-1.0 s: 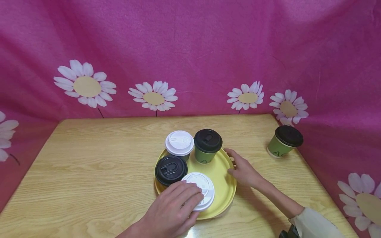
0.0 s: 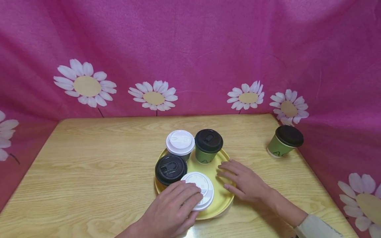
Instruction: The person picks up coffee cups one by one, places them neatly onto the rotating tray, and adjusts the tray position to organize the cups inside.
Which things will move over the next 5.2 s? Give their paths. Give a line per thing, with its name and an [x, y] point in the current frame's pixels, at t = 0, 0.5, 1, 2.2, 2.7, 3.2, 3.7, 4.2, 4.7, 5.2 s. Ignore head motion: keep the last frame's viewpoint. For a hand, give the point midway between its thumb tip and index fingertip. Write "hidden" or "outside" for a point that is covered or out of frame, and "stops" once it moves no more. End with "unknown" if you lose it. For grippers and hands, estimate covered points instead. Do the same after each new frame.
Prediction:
coffee cup with white lid: [196, 192] [194, 192] [190, 190] [181, 184] [178, 181] [176, 180] stops
coffee cup with black lid: [171, 171] [171, 169] [171, 165] [173, 156] [174, 153] [175, 152] stops
dark coffee cup with white lid: [180, 145] [182, 144] [186, 143] [194, 142] [197, 142] stops
green coffee cup with black lid: [208, 145] [210, 147] [213, 148] [220, 155] [222, 157] stops
left hand: [201, 199] [198, 199] [196, 197] [188, 190] [201, 215] [202, 220] [201, 224] [199, 223] stops
right hand: [221, 176] [222, 187] [224, 197] [216, 207] [212, 210] [209, 211] [208, 212] [212, 207] [237, 177] [271, 157]

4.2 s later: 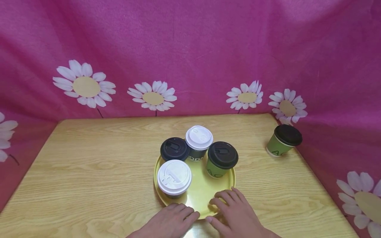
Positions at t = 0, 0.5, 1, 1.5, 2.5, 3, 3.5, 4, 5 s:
green coffee cup with black lid: [284, 140] [284, 140] [284, 140] [284, 140] [283, 140] [281, 144] [280, 140] [276, 147] [256, 175]
right hand: [211, 206] [236, 176] [270, 156] [285, 151] [280, 141] [279, 143] [277, 142] [269, 149] [250, 177]

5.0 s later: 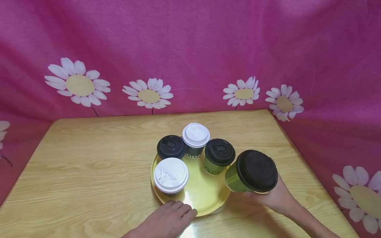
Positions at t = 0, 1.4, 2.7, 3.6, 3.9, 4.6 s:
green coffee cup with black lid: [251, 173] [214, 186] [208, 184] [206, 183] [205, 181] [203, 182]
left hand: [196, 221] [197, 212] [206, 191] [206, 189] [205, 188] [179, 166]
right hand: [246, 174] [214, 184] [209, 184] [209, 185] [212, 187] [234, 173]

